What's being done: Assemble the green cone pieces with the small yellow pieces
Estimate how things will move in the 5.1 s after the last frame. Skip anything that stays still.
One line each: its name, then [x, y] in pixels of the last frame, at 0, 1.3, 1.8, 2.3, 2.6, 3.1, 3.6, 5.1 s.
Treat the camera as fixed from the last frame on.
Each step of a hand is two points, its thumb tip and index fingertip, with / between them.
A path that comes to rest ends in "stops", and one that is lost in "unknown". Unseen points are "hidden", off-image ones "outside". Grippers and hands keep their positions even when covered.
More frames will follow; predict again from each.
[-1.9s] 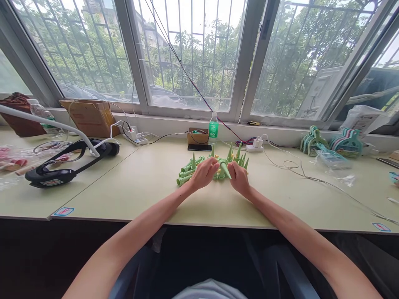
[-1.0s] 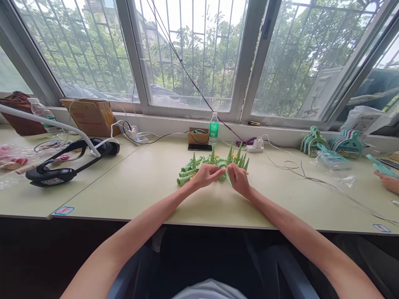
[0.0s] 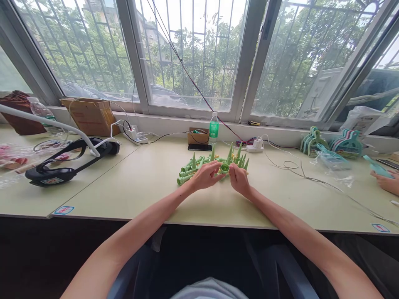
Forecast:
left hand: [225, 175]/[219, 175] [218, 168]/[223, 166] [223, 168]/[213, 176] [225, 174]/[219, 176] [225, 177]/[224, 172] [221, 171]/[227, 167] [221, 169]/[218, 162] [226, 174]/[220, 174]

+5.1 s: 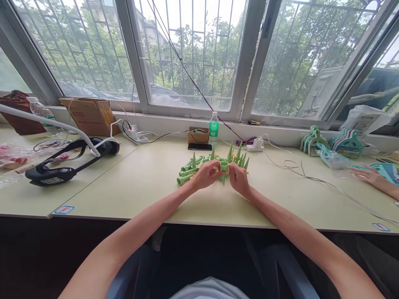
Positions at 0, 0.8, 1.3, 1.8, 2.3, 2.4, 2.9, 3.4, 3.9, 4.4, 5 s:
left hand: [226, 173]/[220, 173] [218, 170]/[222, 169] [218, 169]/[223, 167] [221, 170]/[223, 166] [224, 168]/[221, 167] [224, 168]/[221, 167] [222, 166]/[221, 171] [221, 166]/[219, 173] [224, 165]/[217, 174] [226, 168]/[221, 174] [228, 169]/[218, 175]

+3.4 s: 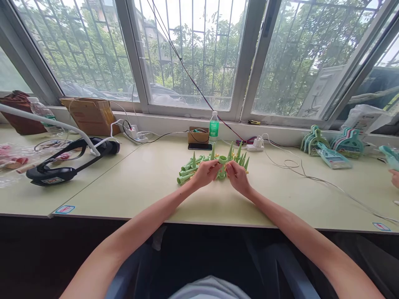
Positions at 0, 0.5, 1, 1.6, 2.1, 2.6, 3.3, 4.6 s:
green plastic cone: [223, 163] [222, 167] [225, 164] [224, 170] [223, 172] stops
left hand: [222, 166]/[219, 173] [224, 165]/[217, 174] [226, 168]/[221, 173] [228, 168]/[218, 175] [228, 165]/[220, 174] [225, 164]/[223, 175] stops

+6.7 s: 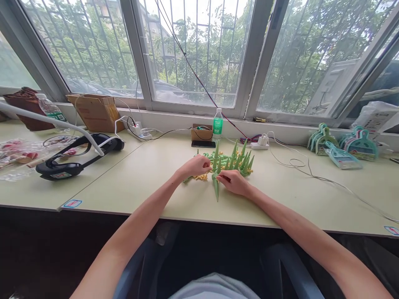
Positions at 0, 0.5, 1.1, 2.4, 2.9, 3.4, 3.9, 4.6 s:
small yellow peg: hidden hidden hidden [208, 173] [216, 169] [219, 169] stops
left hand: [211, 169]/[205, 171] [208, 173]/[204, 175] [208, 178]/[208, 177] [208, 179]/[211, 178] [213, 170]/[216, 171] [220, 169]/[217, 170] [223, 167]/[217, 169] [219, 166]/[216, 170]
right hand: [218, 178]/[222, 183] [218, 182]/[222, 186] [219, 182]/[220, 184] [219, 180]/[219, 183] [219, 178]/[218, 181] [219, 176]/[218, 176] [221, 172]/[220, 173] [222, 172]/[222, 175]

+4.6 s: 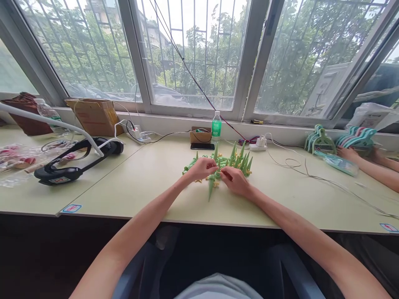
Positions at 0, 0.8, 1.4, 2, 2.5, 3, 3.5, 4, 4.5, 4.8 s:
green plastic cone: [211, 185] [211, 187] [214, 181] [214, 174] [214, 172] [216, 165] stops
left hand: [218, 168]/[215, 172] [219, 181]/[207, 179] [222, 173]/[213, 176] [218, 164]/[210, 169] [217, 162]/[208, 167] [223, 169]/[215, 165] stops
right hand: [222, 174]/[222, 176] [222, 173]/[220, 173] [225, 169]/[223, 171] stops

